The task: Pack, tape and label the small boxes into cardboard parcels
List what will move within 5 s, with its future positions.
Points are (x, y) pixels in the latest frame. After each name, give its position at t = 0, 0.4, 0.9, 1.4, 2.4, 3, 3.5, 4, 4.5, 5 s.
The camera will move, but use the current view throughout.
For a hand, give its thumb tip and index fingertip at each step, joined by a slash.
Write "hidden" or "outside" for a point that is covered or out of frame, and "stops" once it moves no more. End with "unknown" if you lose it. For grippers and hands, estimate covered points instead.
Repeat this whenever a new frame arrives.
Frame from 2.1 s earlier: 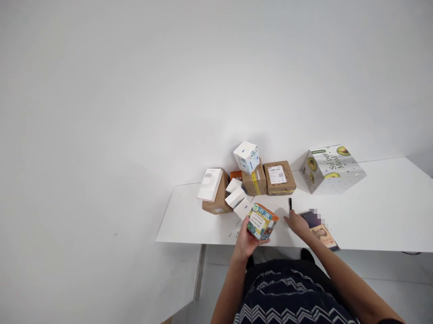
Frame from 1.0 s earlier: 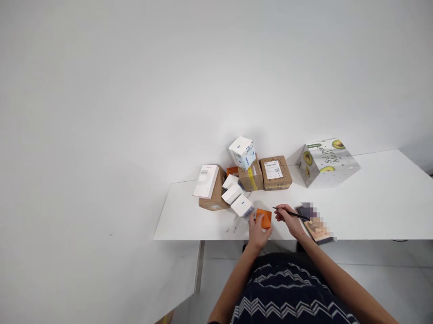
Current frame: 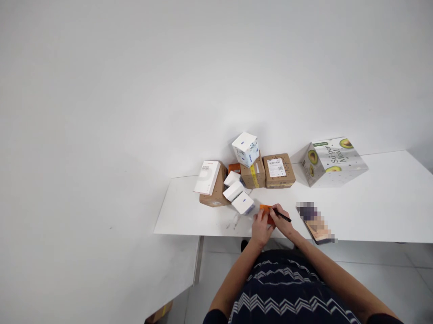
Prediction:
black pen: (281, 215) (283, 216) (296, 210) (285, 209) hidden (290, 212) stops
smartphone with illustrated purple case: (316, 224) (316, 224) (316, 224) (316, 224) (298, 215) (270, 232) (278, 224) (279, 226) (279, 229) (293, 222)
left hand: (273, 225)/(269, 210) (273, 225)/(269, 211) (276, 225)/(270, 212) (276, 225)/(271, 213) (274, 219)/(271, 208) (288, 226)/(278, 206) (281, 221)/(261, 211) (288, 223)/(278, 203) (270, 232)/(270, 212) unknown
right hand: (271, 210)/(271, 211) (272, 210)/(272, 211) (284, 208)/(283, 210) (286, 214)/(289, 212) (300, 207)/(286, 206) (272, 218)/(257, 220) (279, 211)/(261, 212) (280, 212)/(261, 214) (279, 213)/(262, 214) (291, 211)/(280, 207)

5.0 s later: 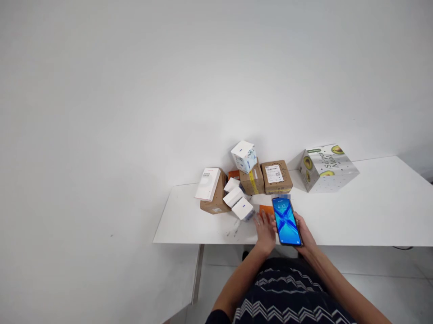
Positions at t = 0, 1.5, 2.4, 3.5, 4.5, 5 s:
smartphone with illustrated purple case: (287, 221) (315, 226) stops
printed cardboard parcel with yellow tape and label: (277, 177) (277, 177) (277, 177) (280, 193) (273, 227) (272, 219)

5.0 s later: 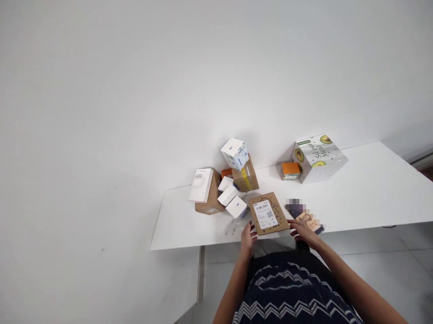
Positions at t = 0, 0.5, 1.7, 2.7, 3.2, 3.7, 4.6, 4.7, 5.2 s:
black pen: hidden hidden hidden hidden hidden hidden (279, 208) (282, 212) (292, 200)
printed cardboard parcel with yellow tape and label: (268, 214) (267, 213) (266, 215) (267, 218) (271, 222) (269, 219) (266, 216) stops
left hand: (250, 223)/(251, 221) (252, 232)/(253, 218) (258, 235)/(258, 225) (249, 220)/(254, 219) (246, 216)/(247, 211) (248, 218)/(249, 214) (277, 233)/(281, 226) (276, 232)/(281, 225) (283, 224)/(284, 217)
right hand: (289, 223)/(285, 221) (293, 225)/(283, 218) (287, 230)/(279, 222) (285, 212)/(279, 214) (288, 208)/(281, 208) (287, 207)/(280, 207) (281, 211)/(281, 210) (282, 211)/(281, 211) (281, 191)/(281, 190)

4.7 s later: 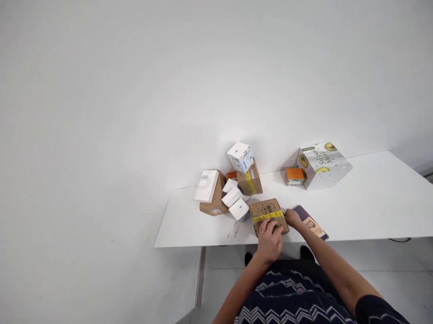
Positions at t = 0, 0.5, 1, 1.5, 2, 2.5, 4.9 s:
black pen: (284, 213) (291, 194) (280, 203) (275, 203) (283, 201) (284, 204) (269, 195)
smartphone with illustrated purple case: (311, 223) (311, 223) (311, 223) (311, 223) (311, 223) (311, 223) (266, 224)
left hand: (279, 235)/(283, 228) (285, 227)/(287, 220) (284, 231)/(283, 232) (283, 230)/(282, 233) (282, 229)/(284, 231) (282, 229)/(285, 229) unknown
right hand: (285, 216)/(284, 216) (285, 194)/(284, 193) (271, 203)/(271, 205) (269, 204)/(269, 207) (273, 200)/(273, 203) (286, 214)/(285, 214) (273, 214)/(257, 217)

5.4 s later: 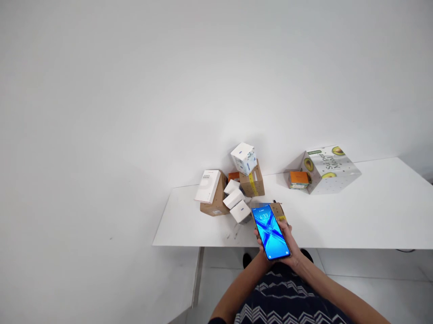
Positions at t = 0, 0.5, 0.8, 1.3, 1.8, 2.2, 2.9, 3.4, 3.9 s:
smartphone with illustrated purple case: (271, 232) (286, 224) (316, 215) (318, 226) stops
printed cardboard parcel with yellow tape and label: hidden (265, 222) (270, 221) (271, 222) (270, 221) (282, 216) (345, 160) (351, 150) (351, 150)
right hand: (276, 220)/(259, 222) (290, 214)/(273, 213) (316, 208)/(313, 205) (308, 224)/(313, 218) (281, 226)/(281, 217) (301, 225)/(297, 207) (350, 184)/(358, 187) (332, 171)/(331, 172) (297, 206)/(297, 205)

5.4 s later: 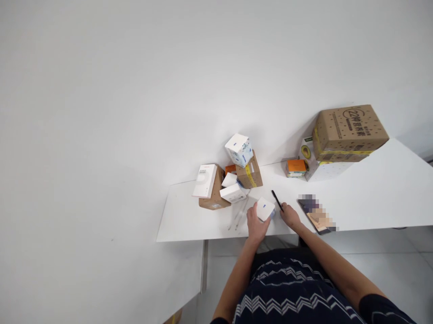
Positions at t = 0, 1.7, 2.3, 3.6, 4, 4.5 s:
black pen: (278, 202) (283, 211) (289, 202) (277, 211) (273, 210) (272, 207)
left hand: (267, 218)/(256, 203) (264, 222)/(256, 213) (247, 207)/(260, 210) (269, 219)/(270, 206) stops
right hand: (282, 211)/(281, 207) (274, 217)/(272, 220) (274, 207)/(270, 208) (267, 204)/(266, 205) stops

